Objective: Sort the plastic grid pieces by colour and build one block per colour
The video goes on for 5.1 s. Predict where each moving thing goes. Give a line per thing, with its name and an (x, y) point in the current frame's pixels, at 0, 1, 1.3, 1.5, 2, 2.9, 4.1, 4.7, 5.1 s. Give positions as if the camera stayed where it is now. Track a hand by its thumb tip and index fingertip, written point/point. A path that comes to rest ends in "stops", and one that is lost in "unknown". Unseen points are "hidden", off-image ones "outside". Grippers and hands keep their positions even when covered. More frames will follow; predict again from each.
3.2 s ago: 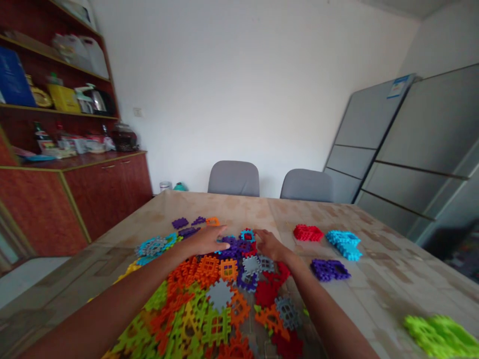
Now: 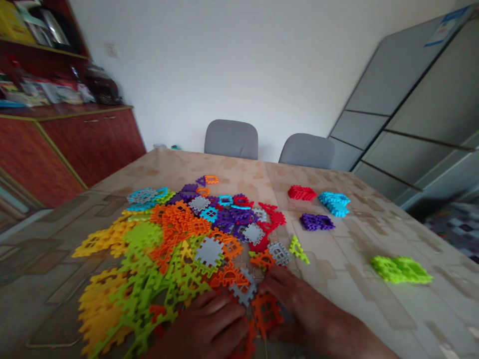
orange square grid piece: (267, 312) (264, 314) (240, 324) (233, 326) (233, 326) (233, 326) hidden hidden hidden
orange square grid piece: hidden (234, 328) (211, 295) (211, 295) (211, 295) (212, 304) (233, 327) (227, 327) (227, 327)
right hand: (276, 342)/(259, 303) (269, 348)/(250, 303) (246, 357)/(236, 305) outside/(222, 303) (253, 324)/(242, 284) (261, 295)/(252, 284) (260, 256)/(252, 247) (248, 265)/(243, 250) (243, 272)/(241, 266)

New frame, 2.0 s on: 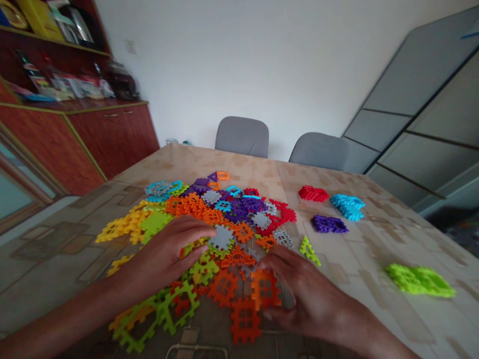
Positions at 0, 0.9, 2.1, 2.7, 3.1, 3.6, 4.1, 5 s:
orange square grid piece: (224, 288) (225, 296) (244, 321) (237, 319) stops
orange square grid piece: hidden hidden hidden (252, 260) (253, 261) (258, 279) (263, 275) (258, 287)
left hand: (206, 244)/(217, 235) (217, 304)/(249, 283) (246, 332)/(259, 298) (235, 334)/(251, 300) (233, 334)/(251, 300) (204, 255)/(216, 234) (175, 243)/(192, 230) (186, 225)/(192, 217)
right hand: (265, 319)/(254, 279) (272, 292)/(263, 281) (271, 254)/(263, 245) (259, 262)/(254, 247) (254, 268)/(252, 262) (266, 285)/(260, 287) (268, 289)/(257, 266) (265, 309)/(242, 260)

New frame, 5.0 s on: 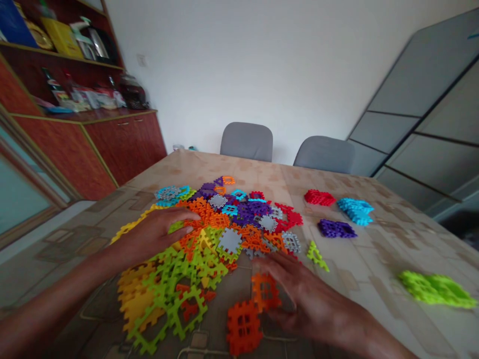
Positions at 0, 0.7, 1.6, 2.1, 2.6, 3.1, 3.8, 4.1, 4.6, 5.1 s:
orange square grid piece: (266, 292) (239, 319) hidden hidden hidden hidden (231, 313) stops
orange square grid piece: hidden hidden (251, 237) (251, 236) (248, 235) (249, 237) (259, 242) (258, 250) (260, 251) (247, 273)
orange square grid piece: hidden hidden hidden hidden hidden hidden hidden hidden (198, 221) (192, 234)
left hand: (195, 228)/(200, 221) (184, 208)/(189, 206) (249, 312)/(267, 289) (248, 316)/(259, 319) unknown
right hand: (273, 315)/(250, 265) (239, 352)/(225, 291) (270, 256)/(256, 245) (253, 240)/(248, 237) (249, 240)/(241, 234) (252, 248)/(246, 236) (265, 238)/(255, 242) (267, 244)/(249, 248) (264, 245)/(258, 247) (256, 269)/(257, 274)

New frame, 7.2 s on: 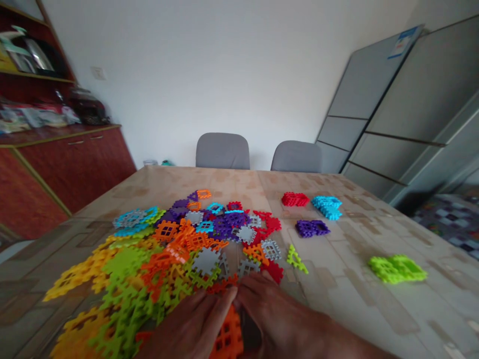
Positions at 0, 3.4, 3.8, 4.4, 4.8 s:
orange square grid piece: (228, 334) (342, 229) stops
right hand: outside/(220, 307) (288, 234)/(274, 226) (230, 282)/(208, 269) (198, 260)/(184, 240) (214, 267)/(196, 261)

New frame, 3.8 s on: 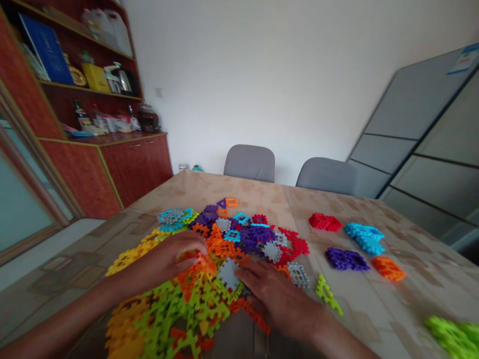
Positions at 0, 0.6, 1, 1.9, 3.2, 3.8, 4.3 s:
orange triangle piece: (257, 316) (257, 316) (257, 316) (259, 304) (277, 284) (280, 345) outside
orange triangle piece: hidden hidden hidden hidden (235, 257) (248, 271) (288, 338)
orange triangle piece: hidden hidden (181, 272) (200, 305) outside stops
left hand: (202, 257)/(210, 257) (192, 238)/(203, 232) (186, 279)/(200, 254) (196, 313)/(220, 287) (228, 260)/(239, 257) (248, 267)/(251, 274) (285, 356)/outside
right hand: (255, 299)/(235, 280) (227, 268)/(216, 246) (241, 279)/(225, 268) (260, 320)/(242, 289) (276, 293)/(266, 284) outside/(280, 344) (300, 323)/(292, 320)

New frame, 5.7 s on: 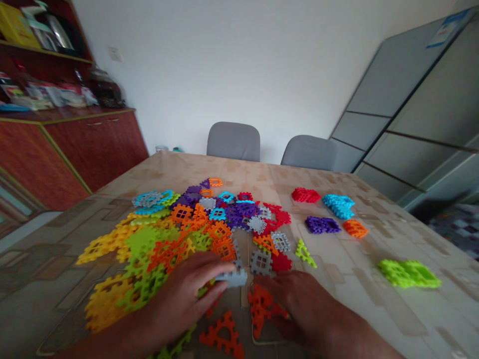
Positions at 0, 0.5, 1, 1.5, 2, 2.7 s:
solid grey square piece: (232, 277) (225, 304) (224, 308) (222, 314) stops
left hand: (224, 277)/(237, 269) (214, 304)/(237, 287) (213, 307)/(237, 292) (213, 303)/(234, 294) (190, 259)/(203, 244) (181, 250)/(185, 250)
right hand: (280, 320)/(258, 295) (265, 325)/(258, 297) (275, 300)/(262, 304) (275, 310)/(263, 288) (268, 248)/(262, 238) (268, 251)/(259, 253)

